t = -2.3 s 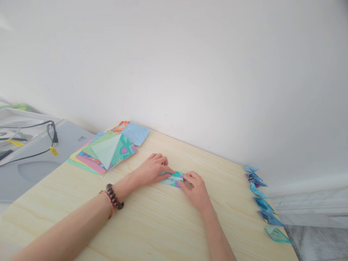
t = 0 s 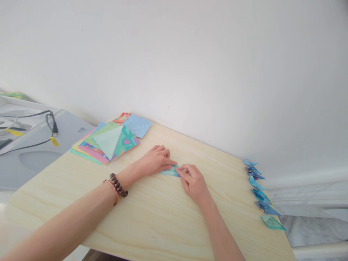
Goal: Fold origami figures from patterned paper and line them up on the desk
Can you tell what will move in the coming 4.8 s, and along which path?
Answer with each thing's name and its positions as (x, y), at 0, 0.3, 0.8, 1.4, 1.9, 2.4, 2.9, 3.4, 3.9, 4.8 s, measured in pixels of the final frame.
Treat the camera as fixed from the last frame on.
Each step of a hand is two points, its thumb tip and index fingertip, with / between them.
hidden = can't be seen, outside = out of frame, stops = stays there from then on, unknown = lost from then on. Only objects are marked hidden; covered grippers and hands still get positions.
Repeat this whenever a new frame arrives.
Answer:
right hand: (184, 177)/(175, 168) (185, 177)/(175, 168) (184, 178)/(174, 169) (184, 177)/(174, 169) (184, 177)/(173, 168) (182, 179)/(174, 168) (182, 180)/(174, 169) (181, 180)/(174, 168) (183, 185)/(176, 172) (189, 192)/(182, 178)

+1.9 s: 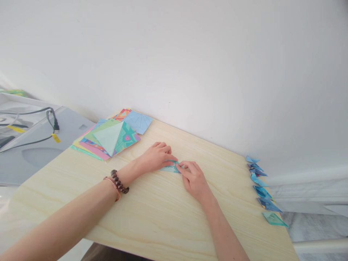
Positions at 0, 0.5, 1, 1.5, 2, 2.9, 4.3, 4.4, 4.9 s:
teal patterned origami paper: (173, 167) (172, 167) (172, 168) (173, 169) (174, 168) (175, 168) (177, 160) stops
right hand: (185, 173)/(174, 165) (183, 176)/(175, 165) (183, 176)/(175, 166) (183, 176)/(175, 165) (184, 181)/(177, 169) (190, 188)/(183, 174) (181, 174)/(177, 171) stops

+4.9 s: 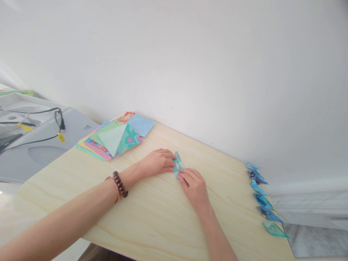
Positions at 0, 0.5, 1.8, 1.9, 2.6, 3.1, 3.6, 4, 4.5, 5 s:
right hand: (181, 177)/(177, 176) (179, 178)/(175, 178) (186, 174)/(183, 175) (186, 174)/(184, 175) (187, 173)/(184, 174) (186, 173)/(183, 176) (185, 171)/(186, 175) stops

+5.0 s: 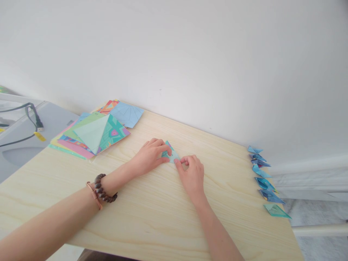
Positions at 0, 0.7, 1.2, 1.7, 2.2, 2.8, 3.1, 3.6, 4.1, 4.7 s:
left hand: (169, 159)/(170, 156) (168, 161)/(169, 163) (167, 162)/(168, 164) (166, 165)/(170, 165) (166, 166)/(169, 166) (167, 165)/(168, 165) (168, 165)/(168, 166) (167, 165)/(169, 165) (168, 165)/(171, 166) (168, 165)/(172, 164)
right hand: (179, 160)/(181, 164) (178, 161)/(182, 163) (179, 160)/(181, 163) (181, 159)/(182, 163) (178, 162)/(182, 162) (182, 163)/(184, 160) (184, 163)/(184, 160) (187, 161)/(186, 160) (185, 161)/(185, 159) (180, 162)/(184, 158)

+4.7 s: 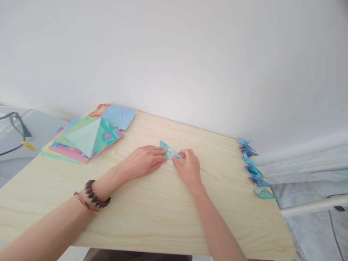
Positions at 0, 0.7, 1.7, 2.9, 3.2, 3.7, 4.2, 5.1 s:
teal patterned origami paper: (169, 152) (175, 150) stops
left hand: (163, 163)/(168, 161) (168, 166)/(175, 159) stops
right hand: (175, 158)/(179, 155) (181, 156)/(181, 152) (184, 154)/(188, 145) (188, 153)/(187, 145) (183, 154)/(187, 145) (185, 153)/(187, 145) (185, 153)/(187, 145) (190, 153)/(188, 144)

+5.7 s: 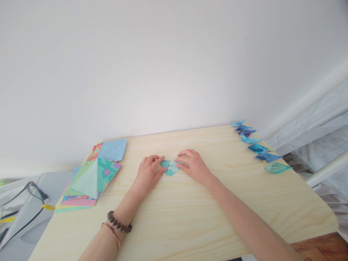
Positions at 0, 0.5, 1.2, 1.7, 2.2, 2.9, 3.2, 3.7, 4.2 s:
teal patterned origami paper: (170, 167) (171, 171) (170, 172) (171, 176) stops
left hand: (164, 168)/(166, 158) (166, 172)/(170, 164) (168, 173)/(169, 167) (167, 172)/(168, 170) (166, 171)/(169, 172) (166, 172)/(168, 173) (166, 171)/(167, 172) (165, 173)/(166, 173) (161, 175)/(167, 173)
right hand: (178, 164)/(175, 161) (178, 166)/(174, 166) (178, 166)/(175, 167) (176, 170)/(175, 168) (173, 173)/(174, 170) (172, 173)/(175, 172) (173, 171)/(175, 172) (171, 172)/(175, 171) (178, 170)/(175, 171)

